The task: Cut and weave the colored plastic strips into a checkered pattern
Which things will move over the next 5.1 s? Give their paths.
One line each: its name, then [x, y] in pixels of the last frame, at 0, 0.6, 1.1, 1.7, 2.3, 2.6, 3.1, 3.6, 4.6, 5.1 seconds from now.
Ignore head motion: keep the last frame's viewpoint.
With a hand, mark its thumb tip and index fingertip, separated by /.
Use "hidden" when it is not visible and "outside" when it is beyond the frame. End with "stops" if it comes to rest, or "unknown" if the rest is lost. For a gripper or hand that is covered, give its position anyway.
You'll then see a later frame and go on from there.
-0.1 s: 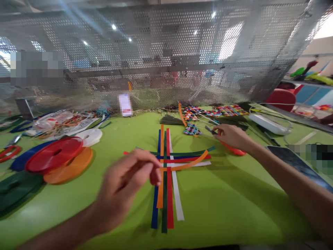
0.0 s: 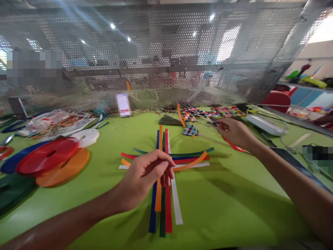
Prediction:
red-orange utility knife: [230, 139] [195, 157] [190, 174] [189, 174] [200, 156] [201, 158] [204, 152] [223, 126] [224, 135] [221, 144]
left hand: [170, 163]/[173, 169] [172, 164]/[174, 171] [170, 161]/[169, 164] [171, 163]/[171, 166] [171, 168]/[167, 172] [173, 171]/[168, 177] [176, 174]/[171, 180] [176, 175]/[172, 180] [180, 179]/[172, 186] [173, 164]/[166, 181]
right hand: [215, 127]/[212, 125] [200, 158]/[183, 155] [195, 177]/[178, 168] [188, 176]/[177, 165] [196, 156]/[188, 148] [196, 156]/[188, 149] [201, 150]/[193, 145] [218, 122]/[219, 112] [210, 126]/[212, 123] [205, 128]/[204, 129]

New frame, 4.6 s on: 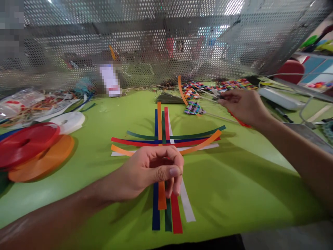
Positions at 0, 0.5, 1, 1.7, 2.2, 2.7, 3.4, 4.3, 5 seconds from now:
red-orange utility knife: [233, 111] [230, 122] stops
left hand: [189, 171]/[176, 177] [178, 150]/[168, 171] [179, 155]/[171, 177] [177, 157]/[168, 177] [163, 136]/[157, 161] [166, 162]/[163, 159] [170, 151]/[170, 153] [173, 152]/[175, 154] [175, 154]/[185, 152]
right hand: [217, 101]/[218, 99] [214, 103]/[213, 103] [171, 159]/[166, 163] [170, 167]/[170, 169] unknown

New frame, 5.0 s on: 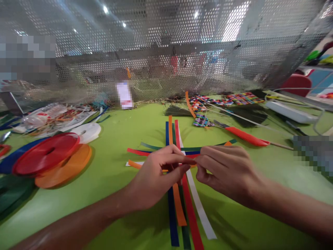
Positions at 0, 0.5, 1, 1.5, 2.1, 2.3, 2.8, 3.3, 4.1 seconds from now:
left hand: [192, 165]/[201, 164] [191, 164]/[196, 164] [190, 158]/[186, 163] [196, 162]/[189, 167] [194, 159]/[191, 163] [193, 158]/[192, 162] [191, 158]/[192, 160] [194, 163]/[197, 164] [195, 166]/[205, 153]
right hand: [196, 163]/[206, 175] [199, 136]/[195, 141] [208, 161]/[215, 171] [196, 164]/[191, 172] [189, 162]/[187, 176] [187, 163]/[188, 178] [191, 156]/[186, 168] [197, 160]/[193, 171] [204, 154]/[199, 167]

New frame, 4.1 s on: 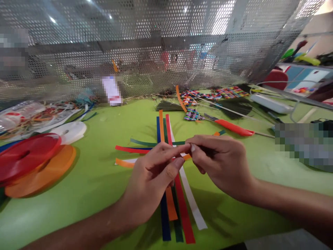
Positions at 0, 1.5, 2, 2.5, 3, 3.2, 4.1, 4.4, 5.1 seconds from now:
left hand: [184, 159]/[194, 145] [170, 140]/[170, 130] [167, 138]/[171, 132] [165, 137]/[176, 148] [161, 134]/[158, 158] [157, 129]/[153, 154] [155, 133]/[155, 155] [169, 148]/[162, 147] [176, 149]/[164, 148]
right hand: [193, 147]/[189, 160] [182, 144]/[177, 155] [184, 147]/[177, 156] unknown

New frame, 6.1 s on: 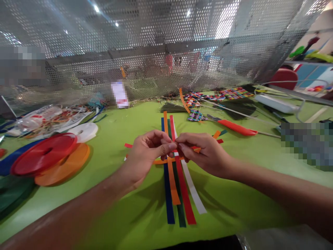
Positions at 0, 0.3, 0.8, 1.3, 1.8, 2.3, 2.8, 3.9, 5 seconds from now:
left hand: [183, 146]/[170, 143] [187, 155]/[174, 149] [186, 151]/[175, 149] [170, 141]/[173, 136] [166, 143]/[168, 142] [160, 145]/[163, 146] [159, 143]/[163, 146] [161, 164]/[171, 150] [161, 159]/[150, 150]
right hand: [180, 145]/[176, 153] [184, 151]/[189, 159] [187, 151]/[190, 159] [185, 131]/[183, 137] [178, 136]/[171, 142] [180, 133]/[197, 157] [175, 147]/[178, 155] [171, 170]/[176, 176] [200, 107]/[205, 145]

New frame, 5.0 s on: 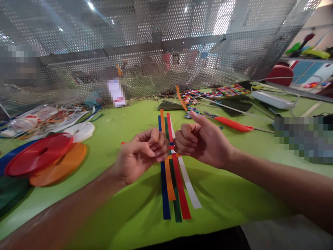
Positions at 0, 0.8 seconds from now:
left hand: [156, 156]/[145, 148] [173, 151]/[172, 158]
right hand: [195, 104]/[200, 142] [178, 151]/[177, 142]

